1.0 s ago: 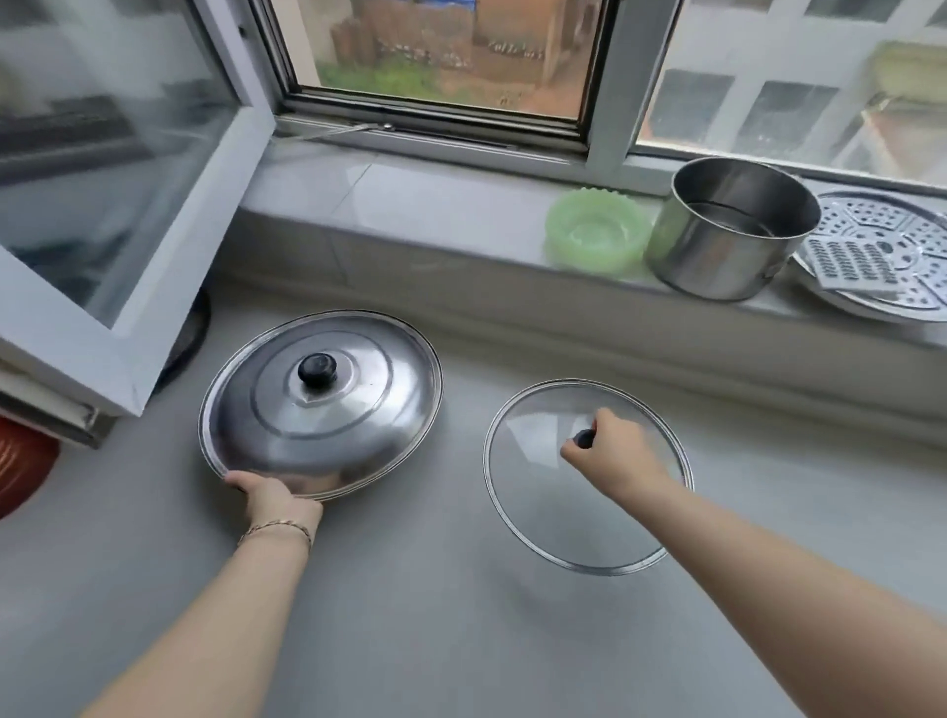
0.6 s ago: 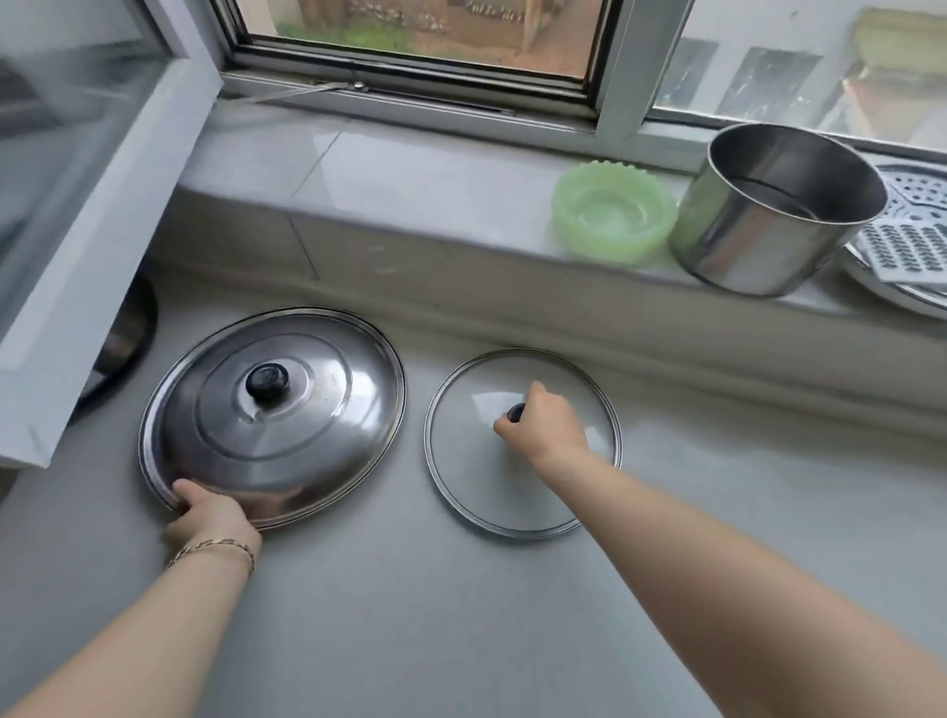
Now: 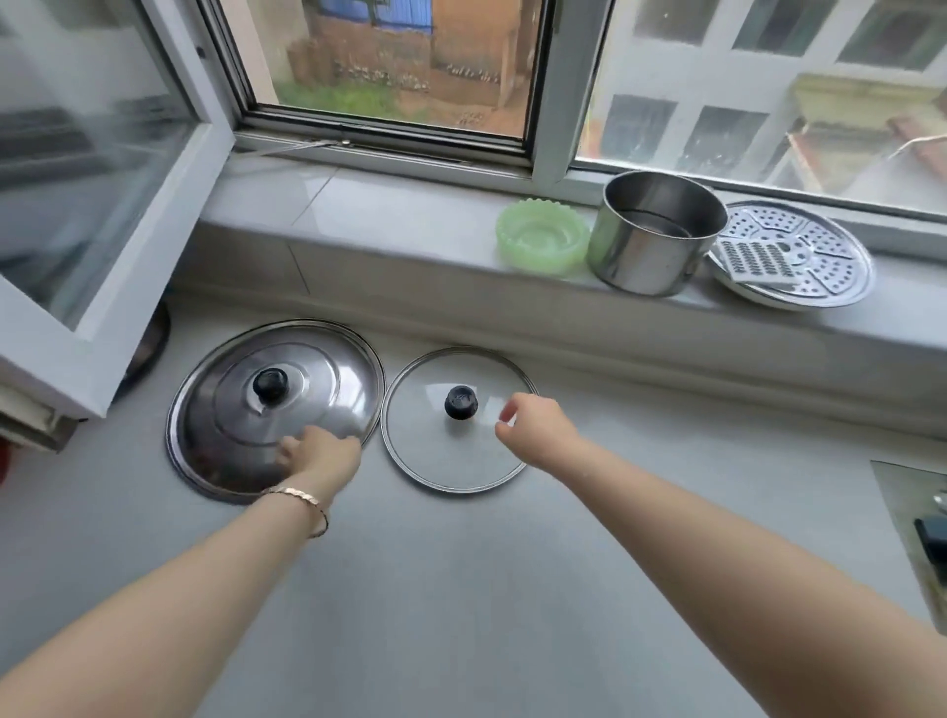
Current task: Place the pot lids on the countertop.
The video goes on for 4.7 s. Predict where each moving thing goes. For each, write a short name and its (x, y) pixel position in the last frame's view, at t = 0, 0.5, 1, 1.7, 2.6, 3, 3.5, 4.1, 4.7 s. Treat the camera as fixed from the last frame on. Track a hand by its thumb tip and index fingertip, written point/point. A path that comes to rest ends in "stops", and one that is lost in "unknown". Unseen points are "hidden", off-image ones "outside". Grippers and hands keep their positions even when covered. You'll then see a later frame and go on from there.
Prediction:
domed steel lid with dark knob: hidden outside outside outside (776, 698) (279, 686) (229, 656) (265, 664) (265, 664)
steel lid with white knob: hidden hidden hidden outside (897, 619) (559, 650) (445, 598) (431, 562) (431, 562)
left hand: (339, 448)/(316, 444) (825, 654)/(817, 664) outside outside (672, 596)/(654, 548) (290, 619)/(301, 581) (255, 619)/(263, 571) (717, 641)/(700, 624) outside
right hand: (510, 421)/(510, 420) outside/(939, 691) outside outside (918, 623)/(891, 574) (544, 652)/(548, 600) (421, 595)/(445, 561) (804, 699)/(784, 692) outside

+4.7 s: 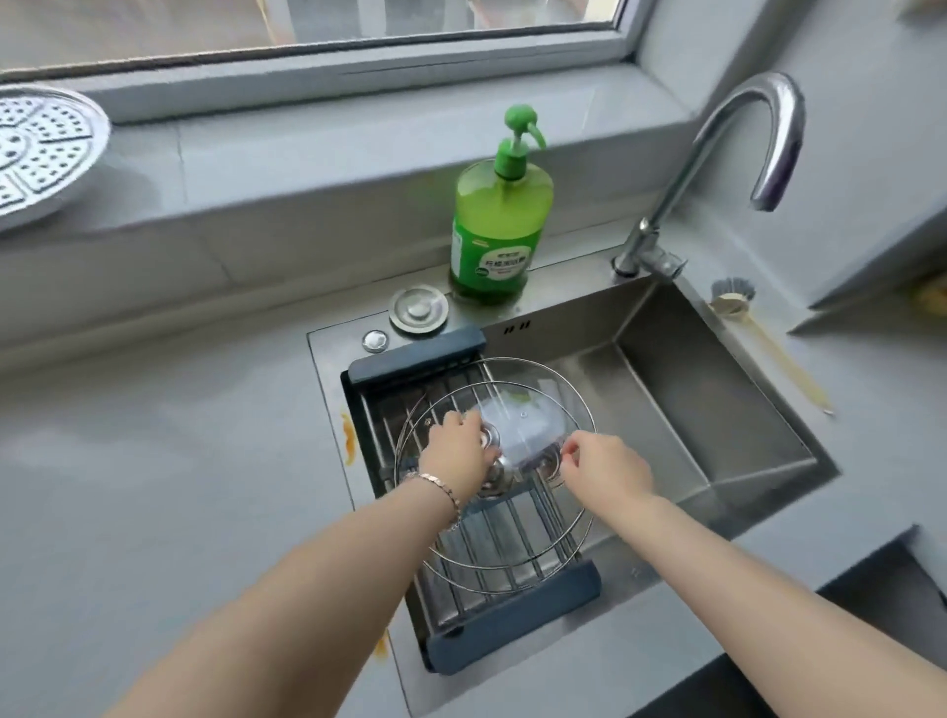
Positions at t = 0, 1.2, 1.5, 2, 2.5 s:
large glass lid with metal knob: (494, 459) (282, 458) outside outside outside
glass lid with metal knob: (497, 496) (513, 485) (469, 428) outside outside
left hand: (497, 444)/(475, 421) (208, 424)/(234, 437) outside outside outside
right hand: (571, 447)/(561, 450) (491, 478)/(482, 456) (408, 441)/(400, 410) outside outside

